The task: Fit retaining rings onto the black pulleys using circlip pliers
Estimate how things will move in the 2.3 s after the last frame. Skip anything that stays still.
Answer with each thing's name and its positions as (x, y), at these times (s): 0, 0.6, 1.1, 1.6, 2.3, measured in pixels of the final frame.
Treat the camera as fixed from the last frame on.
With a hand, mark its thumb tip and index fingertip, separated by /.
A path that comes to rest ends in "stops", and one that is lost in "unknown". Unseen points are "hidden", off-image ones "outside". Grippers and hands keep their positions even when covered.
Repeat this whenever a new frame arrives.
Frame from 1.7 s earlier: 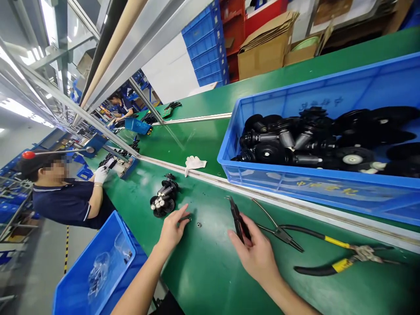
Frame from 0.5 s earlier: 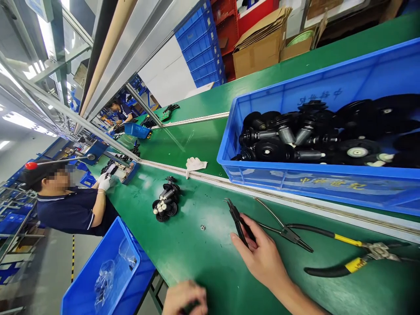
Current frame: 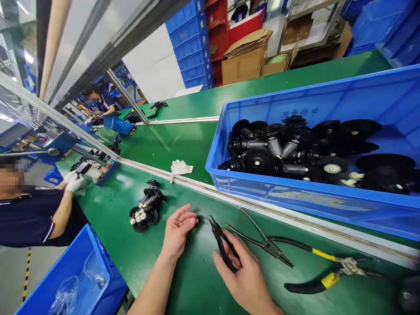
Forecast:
black circlip pliers: (222, 241) (215, 247) stops
small retaining ring: (198, 220) (194, 223) (194, 225) (193, 228) (193, 231)
left hand: (196, 219)/(191, 205) (189, 216)/(183, 203) (192, 220)/(183, 207) (192, 224)/(184, 210) (192, 224)/(184, 212)

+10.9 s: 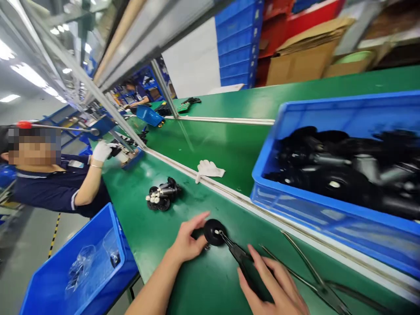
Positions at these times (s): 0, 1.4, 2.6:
black circlip pliers: (243, 261) (237, 269) (238, 271)
left hand: (213, 236)/(210, 215) (205, 236)/(209, 224) (209, 233)/(205, 217)
right hand: (245, 271)/(246, 249) (255, 280)/(240, 252) (245, 279)/(243, 256)

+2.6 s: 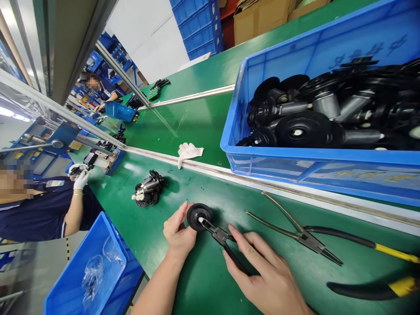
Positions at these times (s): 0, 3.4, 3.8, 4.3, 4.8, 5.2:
black circlip pliers: (226, 242) (255, 227) (249, 218) (247, 221) (244, 225) (242, 227)
small retaining ring: hidden hidden (198, 225) (201, 216) (204, 206) (204, 209)
left hand: (197, 215)/(187, 202) (190, 244)/(182, 229) (186, 230)/(184, 215) (195, 224)/(202, 209) (203, 206)/(196, 193) (199, 207)/(193, 194)
right hand: (233, 248)/(228, 228) (246, 230)/(243, 211) (237, 232)/(242, 209) (236, 237)/(241, 213) (235, 240)/(238, 216) (234, 241)/(237, 220)

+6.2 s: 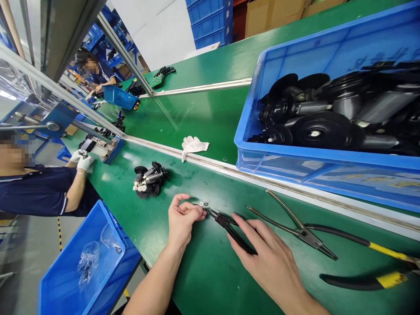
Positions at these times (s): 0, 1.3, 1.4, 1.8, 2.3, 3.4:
black circlip pliers: (228, 227) (227, 231) (227, 231) (226, 233) (225, 234) (225, 237)
small retaining ring: (204, 208) (203, 211) (203, 212) (203, 214) (202, 218) (201, 223)
left hand: (204, 206)/(188, 198) (203, 208)/(192, 189) (203, 209)/(192, 190) (204, 211)/(192, 191) (204, 212)/(192, 191) (203, 220)/(194, 193)
right hand: (235, 232)/(232, 215) (235, 234)/(230, 219) (235, 235)/(229, 219) (235, 236)/(229, 220) (235, 238)/(227, 222) (234, 241)/(225, 222)

